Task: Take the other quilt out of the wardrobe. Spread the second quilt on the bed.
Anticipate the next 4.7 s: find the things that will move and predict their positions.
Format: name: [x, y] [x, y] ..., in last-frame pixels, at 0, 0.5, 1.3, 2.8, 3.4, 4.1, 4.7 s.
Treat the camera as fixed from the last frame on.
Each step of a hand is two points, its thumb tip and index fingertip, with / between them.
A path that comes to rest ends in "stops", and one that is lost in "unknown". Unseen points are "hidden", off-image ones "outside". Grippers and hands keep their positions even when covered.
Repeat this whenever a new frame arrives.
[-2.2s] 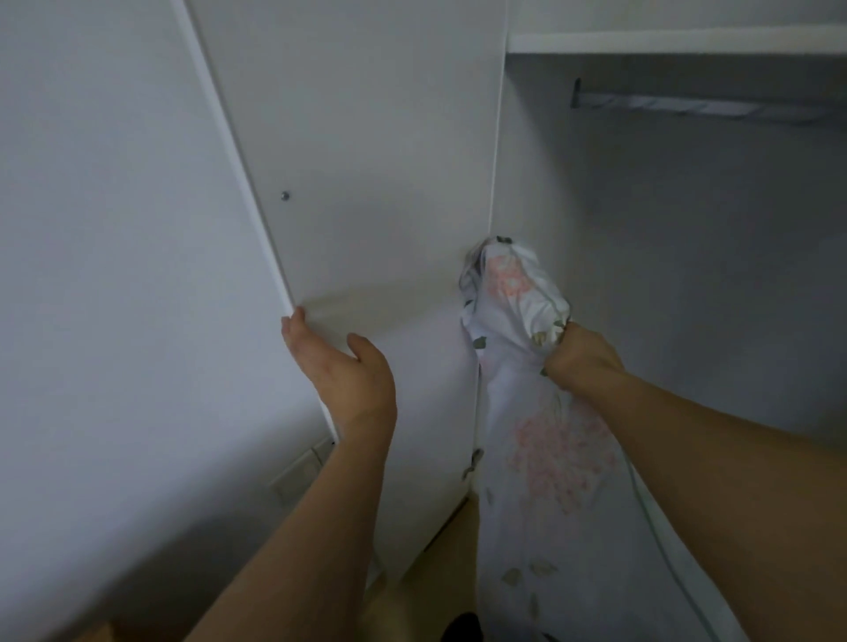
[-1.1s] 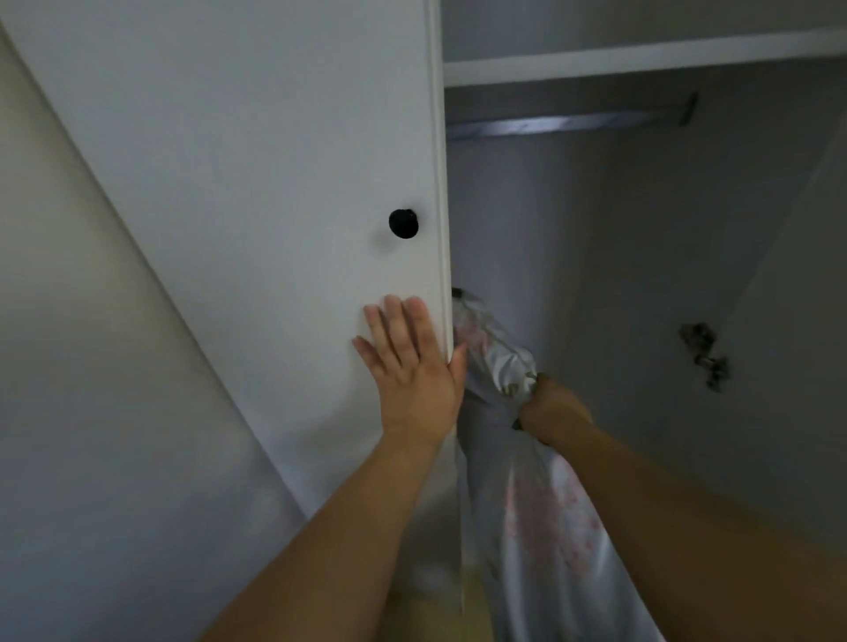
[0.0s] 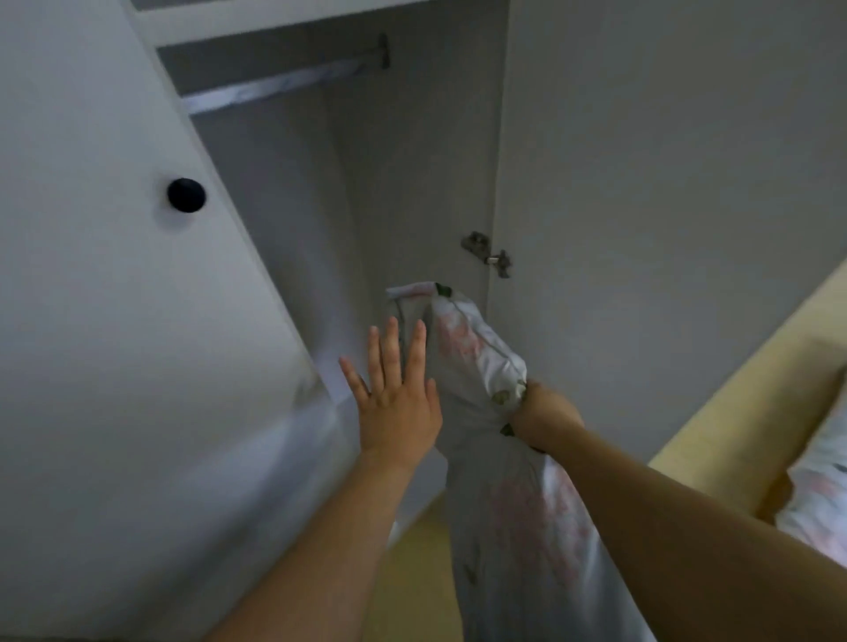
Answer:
floral pillow: [510, 483] [762, 630] [816, 580] [512, 518] [599, 513] outside outside
white wardrobe door with black knob: [642, 212] [642, 212] [645, 178] [386, 213] [367, 218] [367, 218] hidden
left hand: [431, 381]/[412, 324] [709, 417]/[736, 345] [790, 383]/[776, 376] [394, 358]/[402, 294] [573, 461]/[569, 434] outside outside
right hand: [507, 416]/[518, 394] [805, 538]/[830, 521] outside [504, 475]/[496, 445] [617, 474]/[624, 449] outside outside

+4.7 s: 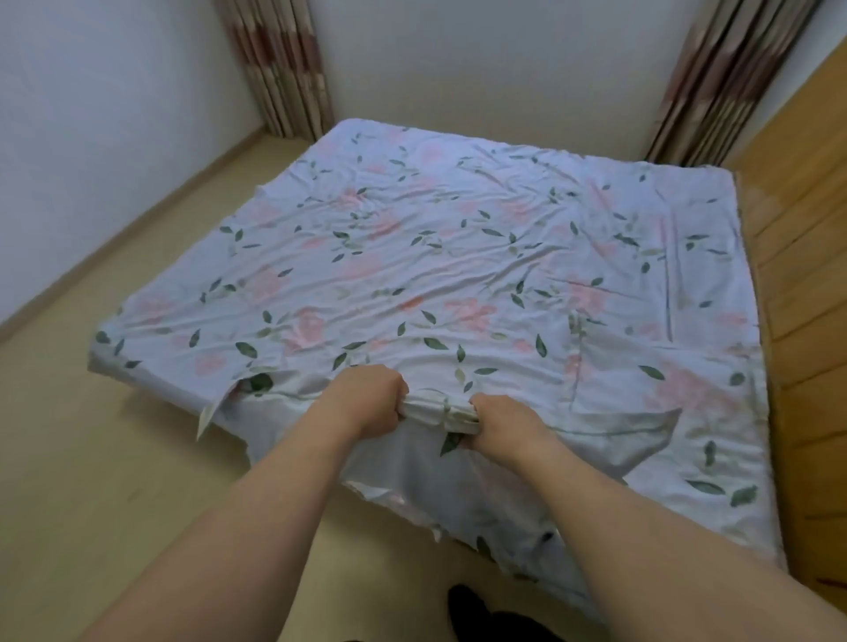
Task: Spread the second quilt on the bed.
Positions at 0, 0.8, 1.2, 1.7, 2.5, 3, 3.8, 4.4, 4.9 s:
floral pillow: [437, 466] [178, 343] [78, 287] outside outside outside [149, 44] [237, 16] [307, 9]
left hand: [386, 405]/[385, 411] [157, 298]/[150, 297] [61, 249]/[60, 251] outside outside outside [147, 26]/[152, 29] [240, 0]/[242, 3] outside
right hand: [459, 434]/[472, 421] [216, 317]/[226, 318] [106, 269]/[117, 271] [26, 235]/[22, 233] outside [10, 93]/[15, 92] [160, 37]/[162, 36] [246, 8]/[248, 9] [314, 3]/[316, 4]

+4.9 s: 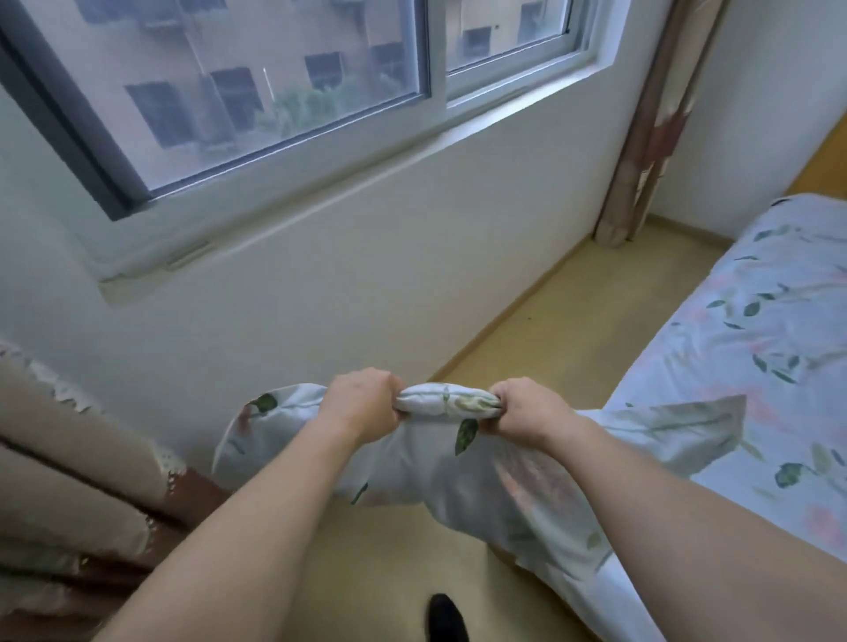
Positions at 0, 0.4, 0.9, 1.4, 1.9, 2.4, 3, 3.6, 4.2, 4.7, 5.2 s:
floral pillow: [457, 463] [466, 326] [545, 256] [644, 177] [711, 132] [769, 120] outside outside outside outside outside
left hand: [403, 404]/[396, 401] [437, 284]/[437, 286] [538, 218]/[536, 218] [637, 154]/[630, 141] [711, 111]/[704, 102] [769, 103]/[765, 97] outside outside outside outside [841, 198]/[833, 197]
right hand: [482, 424]/[493, 421] [500, 304]/[506, 307] [582, 243]/[588, 246] [680, 172]/[682, 173] [749, 125]/[756, 124] [808, 116]/[809, 117] outside outside outside outside [826, 234]/[825, 252]

